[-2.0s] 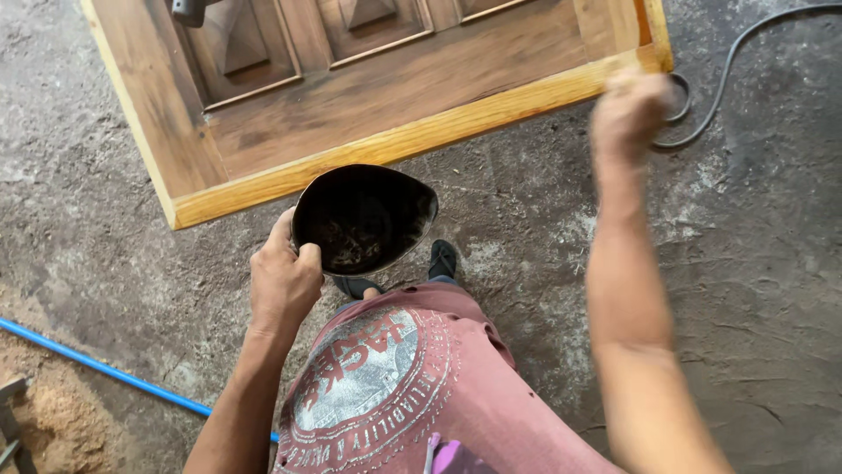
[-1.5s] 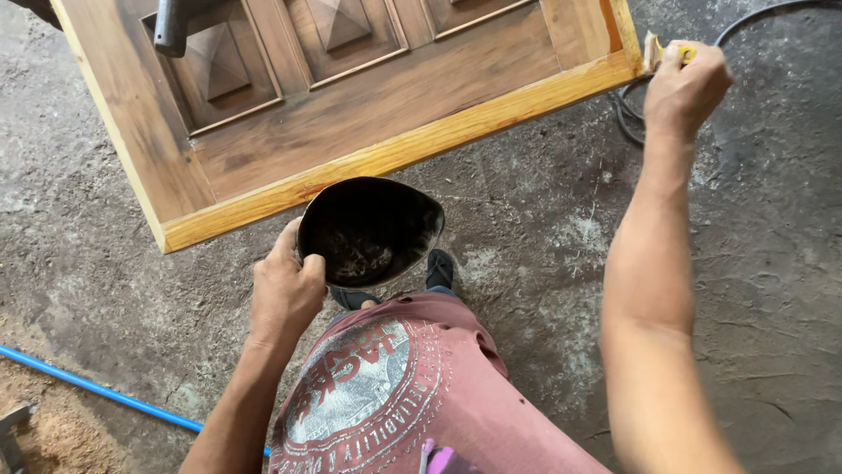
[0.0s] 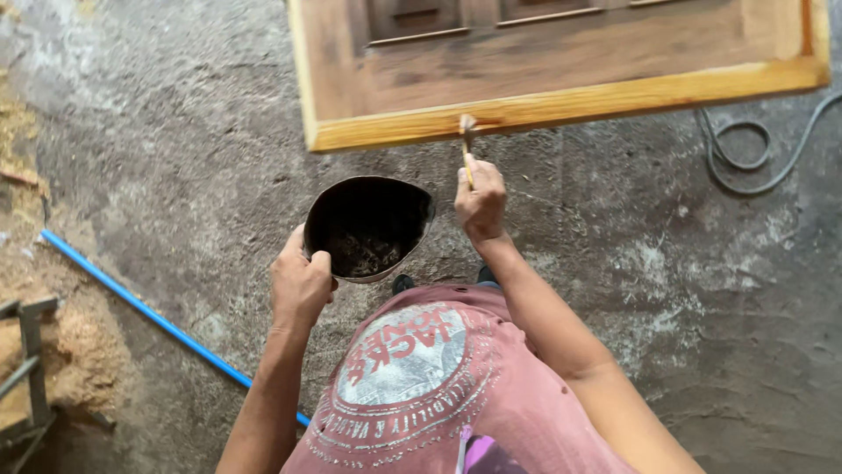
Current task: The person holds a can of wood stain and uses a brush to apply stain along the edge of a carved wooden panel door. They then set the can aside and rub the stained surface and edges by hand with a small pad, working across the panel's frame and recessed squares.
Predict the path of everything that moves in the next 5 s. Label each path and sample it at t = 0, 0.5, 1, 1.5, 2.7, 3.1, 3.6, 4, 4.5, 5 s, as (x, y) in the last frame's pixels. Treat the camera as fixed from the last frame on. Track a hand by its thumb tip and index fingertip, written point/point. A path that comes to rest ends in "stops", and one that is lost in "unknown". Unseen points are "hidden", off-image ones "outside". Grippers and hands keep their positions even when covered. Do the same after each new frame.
green and yellow open stain can: (367, 229) (289, 280) (290, 272) (296, 267) (288, 280) (326, 258) (509, 203) (649, 149) (757, 13) outside
yellow-handled paintbrush: (467, 147) (524, 110) (334, 145) (408, 133) (362, 166) (553, 202) (751, 243) outside (827, 26) outside
left hand: (316, 258)/(319, 223) (248, 304)/(241, 273) (248, 305)/(242, 274) (255, 297)/(247, 265) (252, 307)/(241, 276) (276, 279)/(273, 246) (442, 225)/(454, 182) (594, 168)/(603, 132) (702, 44)/outside (820, 12)/outside
right hand: (462, 171)/(465, 154) (538, 82)/(533, 95) (344, 153)/(338, 150) (410, 135)/(410, 140) (378, 183)/(373, 175) (563, 215)/(566, 204) (757, 260)/(765, 252) outside (830, 56)/(824, 55) outside

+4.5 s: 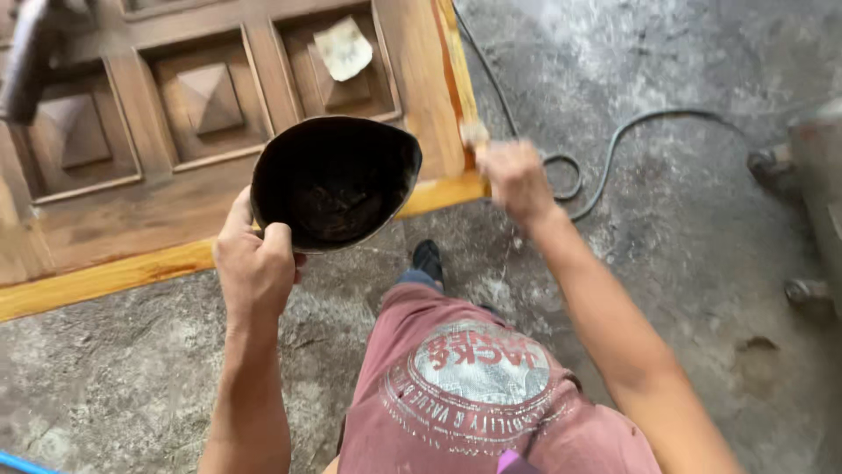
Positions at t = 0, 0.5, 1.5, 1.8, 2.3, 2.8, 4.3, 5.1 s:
green and yellow open stain can: (334, 183) (391, 146) (487, 290) (498, 305) (499, 286) (483, 252) (495, 300) (490, 302)
yellow-handled paintbrush: (478, 140) (477, 31) (486, 148) (557, 225) (541, 169) (527, 120) (439, 10) (426, 180)
left hand: (269, 229)/(267, 181) (351, 200)/(329, 153) (480, 352)/(436, 342) (495, 347)/(451, 336) (500, 315)/(460, 307) (482, 306)/(441, 300) (502, 356)/(460, 353) (497, 355)/(457, 358)
right hand: (487, 166)/(483, 163) (488, 42)/(485, 53) (507, 142)/(496, 138) (598, 210)/(585, 213) (516, 258)/(511, 255) (548, 92)/(535, 94) (445, 7)/(441, 13) (447, 177)/(439, 177)

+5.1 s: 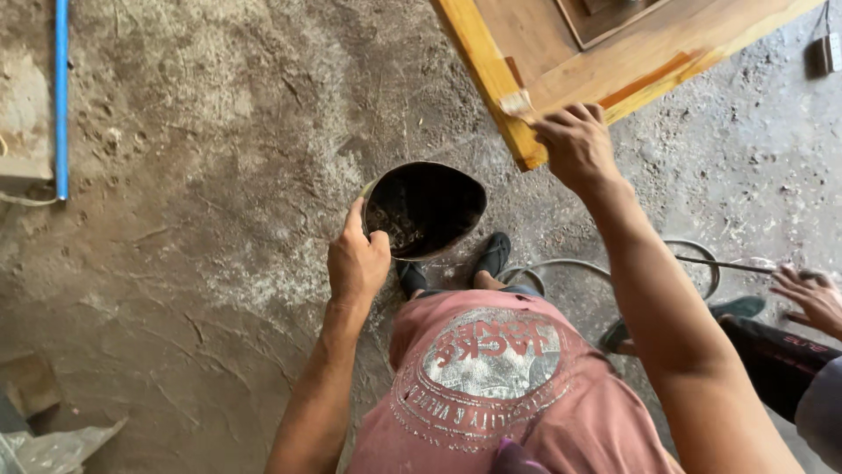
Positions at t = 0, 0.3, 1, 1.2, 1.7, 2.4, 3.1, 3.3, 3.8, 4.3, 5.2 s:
green and yellow open stain can: (422, 211) (414, 217) (552, 272) (609, 284) (786, 350) outside outside outside outside outside outside
yellow-handled paintbrush: (526, 113) (538, 139) (699, 413) (709, 450) outside outside outside outside outside outside outside
left hand: (372, 229)/(356, 194) (369, 233)/(355, 197) (511, 256)/(525, 221) (570, 271)/(589, 241) (777, 334)/(792, 321) outside outside outside outside outside outside
right hand: (534, 135)/(532, 126) (549, 166)/(546, 154) (711, 446)/(712, 435) outside outside outside outside outside outside outside outside

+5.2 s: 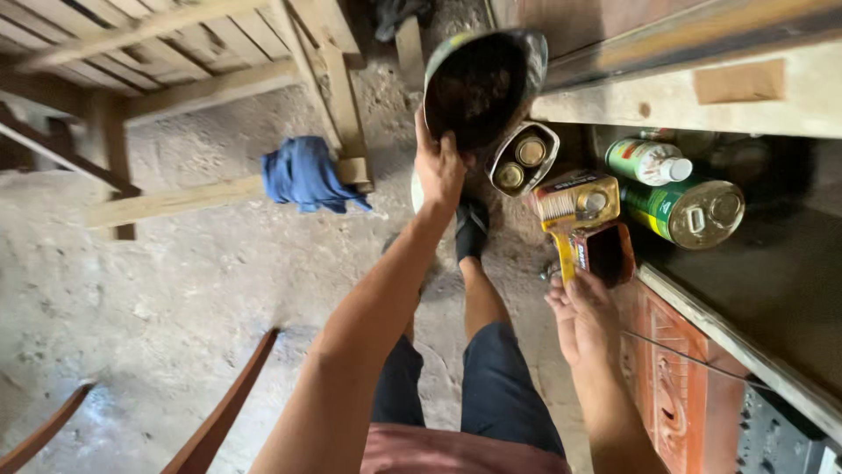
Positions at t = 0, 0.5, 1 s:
green and yellow open stain can: (482, 90) (482, 82) (453, 166)
yellow-handled paintbrush: (562, 237) (552, 196) (548, 292)
left hand: (447, 117)/(420, 78) (462, 90)/(432, 55) (416, 214)/(395, 175)
right hand: (569, 268)/(569, 250) (559, 217)/(559, 209) (552, 324)/(549, 319)

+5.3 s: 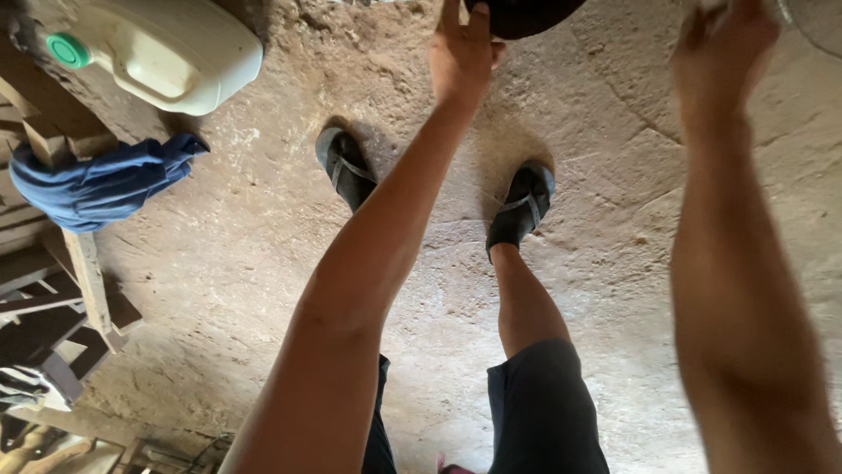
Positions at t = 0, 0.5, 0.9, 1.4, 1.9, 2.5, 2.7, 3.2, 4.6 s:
green and yellow open stain can: (526, 13) outside stops
left hand: outside (435, 154)/(440, 153) (346, 305)/(389, 301) (279, 294)/(270, 260) (231, 260)/(232, 244) (259, 261)/(259, 245) (261, 266)/(264, 251) (281, 227)/(283, 213) outside

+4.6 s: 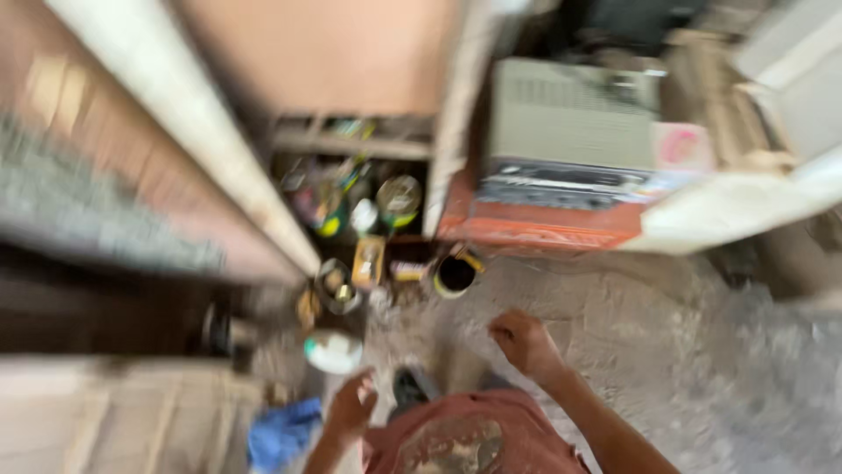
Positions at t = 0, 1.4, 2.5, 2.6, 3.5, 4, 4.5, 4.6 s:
left hand: (375, 386)/(373, 359) (781, 383)/(763, 373) outside outside outside outside outside outside
right hand: (492, 332)/(497, 331) outside outside outside outside outside outside outside

